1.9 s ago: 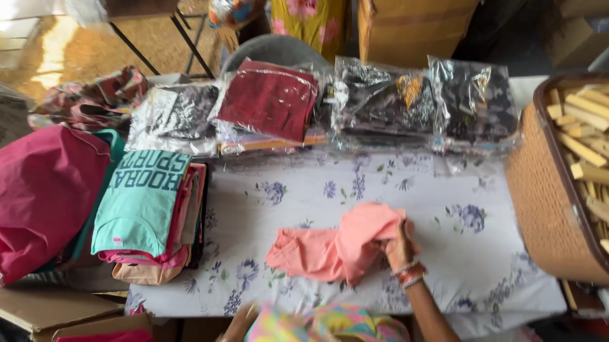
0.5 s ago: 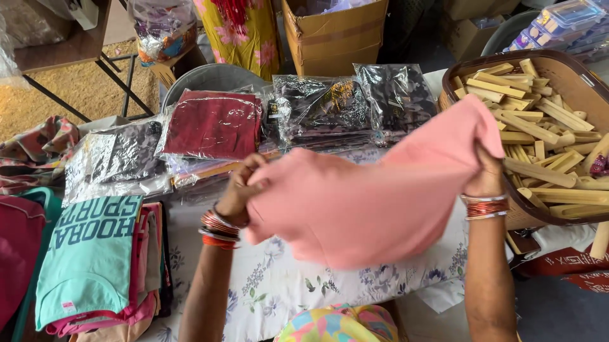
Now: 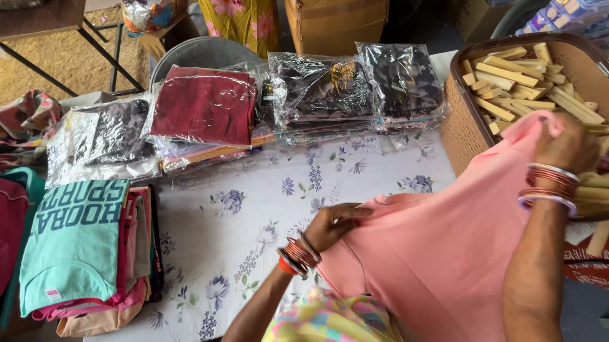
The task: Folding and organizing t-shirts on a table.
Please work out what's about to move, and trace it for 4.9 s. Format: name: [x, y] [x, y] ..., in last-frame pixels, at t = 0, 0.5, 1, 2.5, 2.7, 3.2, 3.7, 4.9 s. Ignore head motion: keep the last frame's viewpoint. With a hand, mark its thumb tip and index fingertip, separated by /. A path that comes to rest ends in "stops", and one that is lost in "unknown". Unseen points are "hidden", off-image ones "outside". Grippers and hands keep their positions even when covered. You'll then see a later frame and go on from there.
salmon pink t-shirt: [442, 247] [324, 215] [311, 204] [322, 230] [324, 226] [325, 219] [323, 205] [324, 210]
left hand: [355, 227]/[368, 217] [260, 255]/[245, 236] [256, 264]/[222, 257] [256, 207]/[244, 184] [256, 202]/[247, 179] [244, 182]/[240, 180] [234, 168]/[228, 158] [252, 293]/[242, 301]
right hand: [552, 129]/[550, 122] [311, 125]/[310, 116] [330, 221]/[336, 198] [376, 171]/[377, 156] [371, 163]/[376, 147] [383, 151]/[387, 146] [382, 143]/[389, 137] [414, 260]/[412, 250]

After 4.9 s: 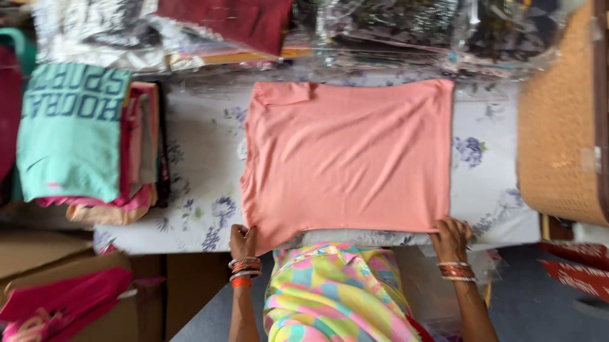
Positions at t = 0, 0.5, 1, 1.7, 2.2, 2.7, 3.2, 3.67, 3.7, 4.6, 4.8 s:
salmon pink t-shirt: [347, 159] [345, 161] [351, 163] [341, 158] [342, 160] [344, 158] [343, 148] [319, 147] [320, 147] [327, 148] [328, 149]
left hand: [255, 227]/[245, 232] [266, 211]/[254, 197] [256, 205]/[241, 190] [276, 194]/[252, 177] [321, 195]/[307, 172] [282, 184]/[252, 179] [283, 154]/[264, 139] [290, 136]/[270, 117] [286, 132]/[266, 114] [255, 106]/[244, 94] [260, 107]/[247, 92]
right hand: [431, 233]/[433, 224] [415, 215]/[411, 203] [425, 206]/[446, 187] [407, 185]/[424, 164] [342, 199]/[346, 172] [418, 157]/[434, 135] [417, 131]/[434, 114] [363, 122]/[376, 99] [364, 122]/[376, 99] [389, 92]/[400, 71] [377, 104]/[387, 82]

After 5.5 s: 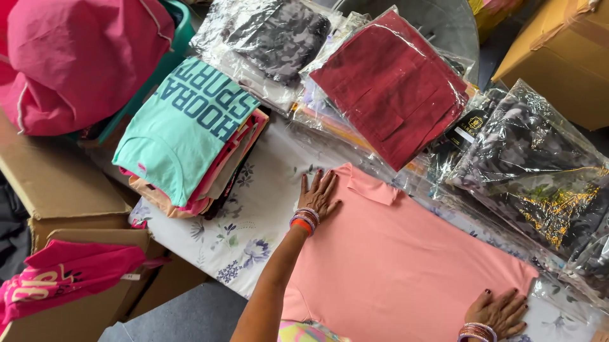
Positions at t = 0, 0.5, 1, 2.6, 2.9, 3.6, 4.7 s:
salmon pink t-shirt: [395, 271] [399, 286] [393, 299] [397, 297] [392, 295] [396, 288] [389, 295]
left hand: [339, 201]/[334, 175] [371, 280]/[372, 250] [308, 271]/[299, 246] [292, 280]/[275, 254] [310, 288]/[299, 265] [302, 281]/[289, 254] [268, 306]/[267, 298]
right hand: [487, 291]/[516, 289] [422, 302]/[451, 292] outside outside outside outside outside

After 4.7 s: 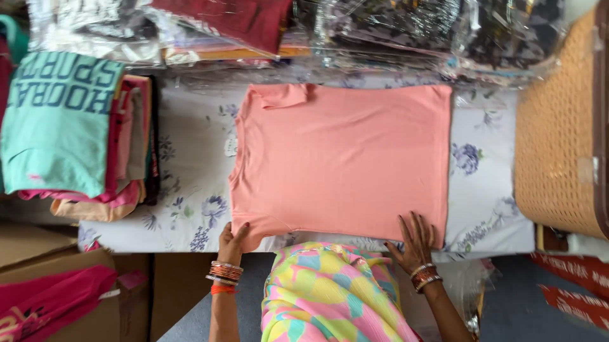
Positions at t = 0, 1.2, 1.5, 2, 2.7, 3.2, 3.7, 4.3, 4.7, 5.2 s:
salmon pink t-shirt: [343, 161] [345, 143] [344, 145] [342, 144] [335, 141] [345, 143] [339, 159] [329, 171] [343, 175] [341, 174]
left hand: [246, 226]/[245, 222] [240, 162]/[241, 162] [229, 144]/[230, 142] [232, 186]/[225, 183] [228, 185]/[222, 187] [236, 186]/[222, 179] [226, 206]/[212, 197] [272, 202]/[256, 188] [314, 216]/[310, 191] [266, 193]/[272, 180]
right hand: [386, 244]/[401, 217] [436, 176]/[439, 175] [435, 169]/[441, 164] [438, 193]/[454, 180] [431, 189]/[453, 182] [430, 191]/[448, 186] [439, 204]/[459, 191] [368, 211]/[387, 189] [408, 199]/[429, 179] [417, 196]/[437, 176]

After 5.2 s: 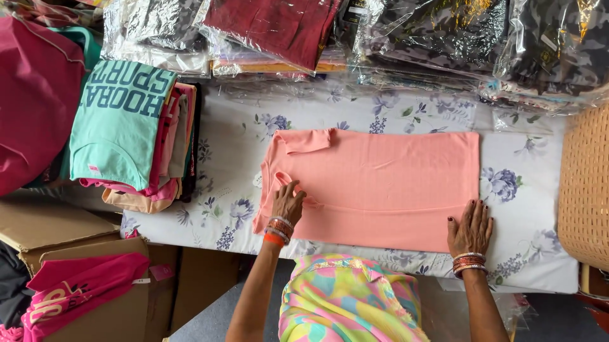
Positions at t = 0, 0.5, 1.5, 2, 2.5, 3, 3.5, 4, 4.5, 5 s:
salmon pink t-shirt: [371, 188] [372, 190] [370, 193] [371, 192] [369, 193] [366, 195] [365, 186] [372, 185] [373, 188] [365, 205]
left hand: [295, 201]/[302, 189] [311, 193]/[299, 173] [281, 188]/[277, 175] [276, 185]/[274, 180] [261, 202]/[265, 193] [297, 205]/[285, 186] [307, 164]/[295, 142] [301, 146]/[300, 125] [285, 139]/[290, 135] [273, 191]/[283, 183]
right hand: [449, 218]/[474, 199] [444, 219]/[468, 201] [359, 208]/[354, 199] [307, 190]/[309, 179] [307, 207]/[304, 204] [305, 231]/[300, 207] [413, 165]/[414, 145] [462, 139]/[450, 122] [458, 149]/[461, 142] [457, 205]/[460, 197]

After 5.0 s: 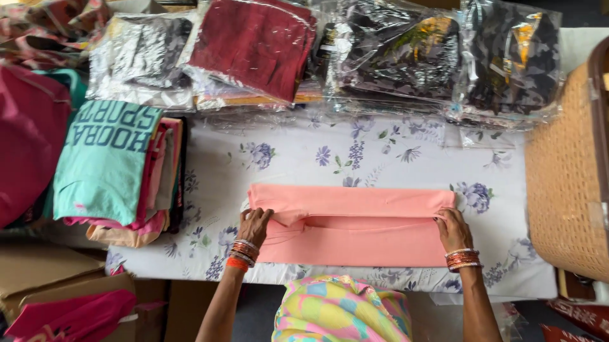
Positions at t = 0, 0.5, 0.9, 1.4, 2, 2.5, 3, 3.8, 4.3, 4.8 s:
left hand: [260, 220]/[270, 212] [252, 205]/[252, 198] [248, 188]/[242, 179] [278, 196]/[267, 177] [278, 199]/[266, 178] [259, 194]/[267, 194] [260, 197]/[262, 197] [291, 208]/[284, 189] [292, 209]/[285, 190] [343, 216]/[335, 199]
right hand: [436, 219]/[438, 211] [433, 221]/[431, 212] [436, 227]/[434, 216] [391, 196]/[406, 176] [419, 193]/[434, 176] [301, 235]/[295, 232] [300, 211]/[303, 202] [331, 206]/[339, 186] [442, 214]/[459, 214] [439, 212]/[456, 215]

